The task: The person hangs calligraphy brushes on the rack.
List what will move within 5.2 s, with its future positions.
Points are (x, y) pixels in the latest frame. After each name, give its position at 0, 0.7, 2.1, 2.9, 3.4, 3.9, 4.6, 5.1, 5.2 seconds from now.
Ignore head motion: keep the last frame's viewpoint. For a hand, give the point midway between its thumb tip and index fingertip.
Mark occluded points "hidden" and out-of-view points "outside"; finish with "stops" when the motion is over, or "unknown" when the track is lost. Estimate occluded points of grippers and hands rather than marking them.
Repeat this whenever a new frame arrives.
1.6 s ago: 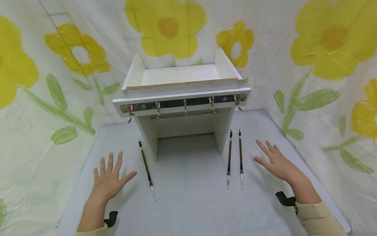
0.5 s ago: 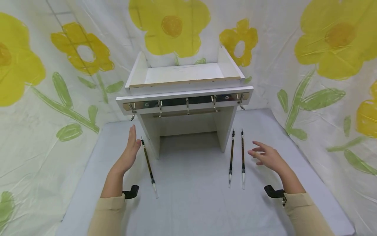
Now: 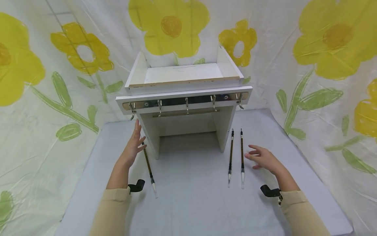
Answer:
brown calligraphy brush: (242, 157) (242, 157) (246, 157) (248, 151) (251, 148) (252, 146) (247, 147) stops
left hand: (136, 125) (141, 123) (142, 125) stops
right hand: (244, 151) (239, 151) (242, 150) (244, 147) (247, 145) (247, 143) (243, 146) stops

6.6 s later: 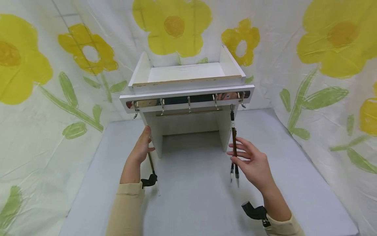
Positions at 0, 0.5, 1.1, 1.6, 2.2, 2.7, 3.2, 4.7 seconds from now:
brown calligraphy brush: (234, 146) (231, 146) (226, 147) (224, 147) (223, 147) (222, 146) (220, 143) (213, 134)
right hand: (230, 149) (226, 150) (222, 151) (220, 151) (218, 149) (217, 147) (215, 145) (214, 138)

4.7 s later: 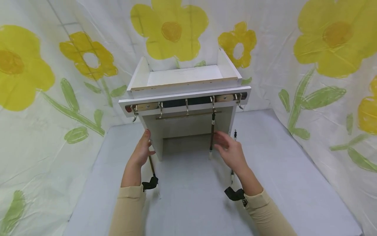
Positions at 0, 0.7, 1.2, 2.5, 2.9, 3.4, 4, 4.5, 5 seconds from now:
brown calligraphy brush: (232, 172) (232, 172) (232, 172) (232, 172) (232, 172) (232, 172) (232, 172) (232, 172) (228, 161)
right hand: (213, 139) (224, 138) (235, 136) (238, 138) (237, 142) (235, 145) (233, 149) (232, 150) (231, 151)

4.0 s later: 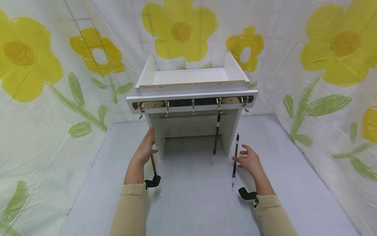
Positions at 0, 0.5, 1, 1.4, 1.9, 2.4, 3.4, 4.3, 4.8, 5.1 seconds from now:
brown calligraphy brush: (235, 161) (235, 161) (236, 161) (236, 161) (236, 161) (237, 159) (238, 155) (243, 151) (245, 148) (243, 147)
right hand: (235, 152) (234, 153) (233, 154) (234, 154) (235, 153) (236, 152) (237, 147) (240, 140) (243, 135) (245, 133)

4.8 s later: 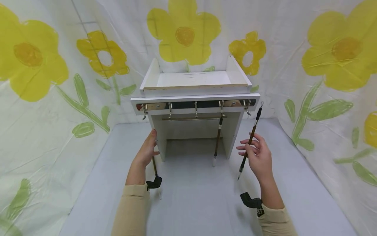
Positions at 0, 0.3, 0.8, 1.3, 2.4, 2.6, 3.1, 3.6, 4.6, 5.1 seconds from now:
brown calligraphy brush: (249, 145) (250, 143) (249, 143) (243, 142) (225, 145) (221, 147) (214, 151) (206, 156) stops
right hand: (245, 138) (246, 136) (245, 137) (239, 137) (218, 145) (214, 147) (206, 151) (199, 156) (196, 155) (196, 154)

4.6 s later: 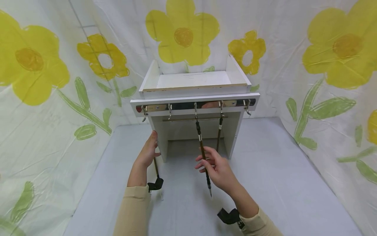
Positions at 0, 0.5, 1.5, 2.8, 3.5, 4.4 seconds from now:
brown calligraphy brush: (204, 157) (204, 156) (201, 151) (197, 142) stops
right hand: (196, 156) (197, 155) (194, 150) (206, 143) (227, 135) (240, 127)

